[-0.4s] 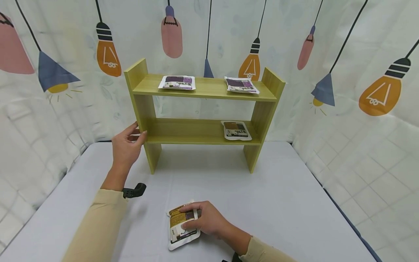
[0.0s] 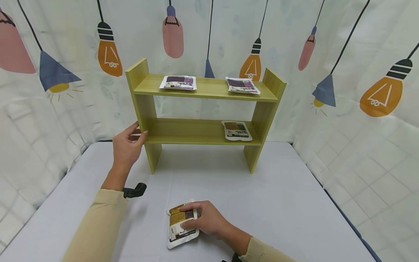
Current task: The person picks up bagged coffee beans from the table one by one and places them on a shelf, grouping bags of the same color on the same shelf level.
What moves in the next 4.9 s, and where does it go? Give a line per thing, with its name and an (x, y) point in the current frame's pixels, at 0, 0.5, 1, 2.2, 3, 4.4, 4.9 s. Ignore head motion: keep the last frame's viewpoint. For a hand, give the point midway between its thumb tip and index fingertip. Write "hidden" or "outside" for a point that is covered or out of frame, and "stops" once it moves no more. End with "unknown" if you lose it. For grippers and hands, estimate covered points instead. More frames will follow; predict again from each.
yellow and white coffee bag: (183, 224) (181, 221) (180, 213) (182, 188) (183, 177) (181, 164) (180, 157)
right hand: (172, 222) (170, 219) (170, 211) (174, 187) (175, 174) (174, 160) (173, 154)

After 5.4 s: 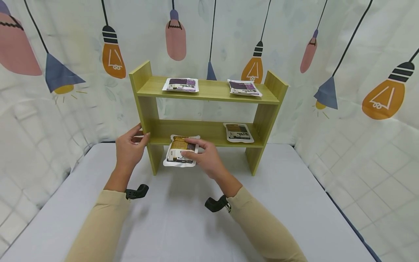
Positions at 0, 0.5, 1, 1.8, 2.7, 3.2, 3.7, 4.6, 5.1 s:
yellow and white coffee bag: (182, 151) (182, 146) (182, 140) (181, 134) stops
right hand: (175, 148) (175, 142) (176, 136) (176, 130) (176, 127) (177, 127) (179, 128) (179, 129) (181, 131)

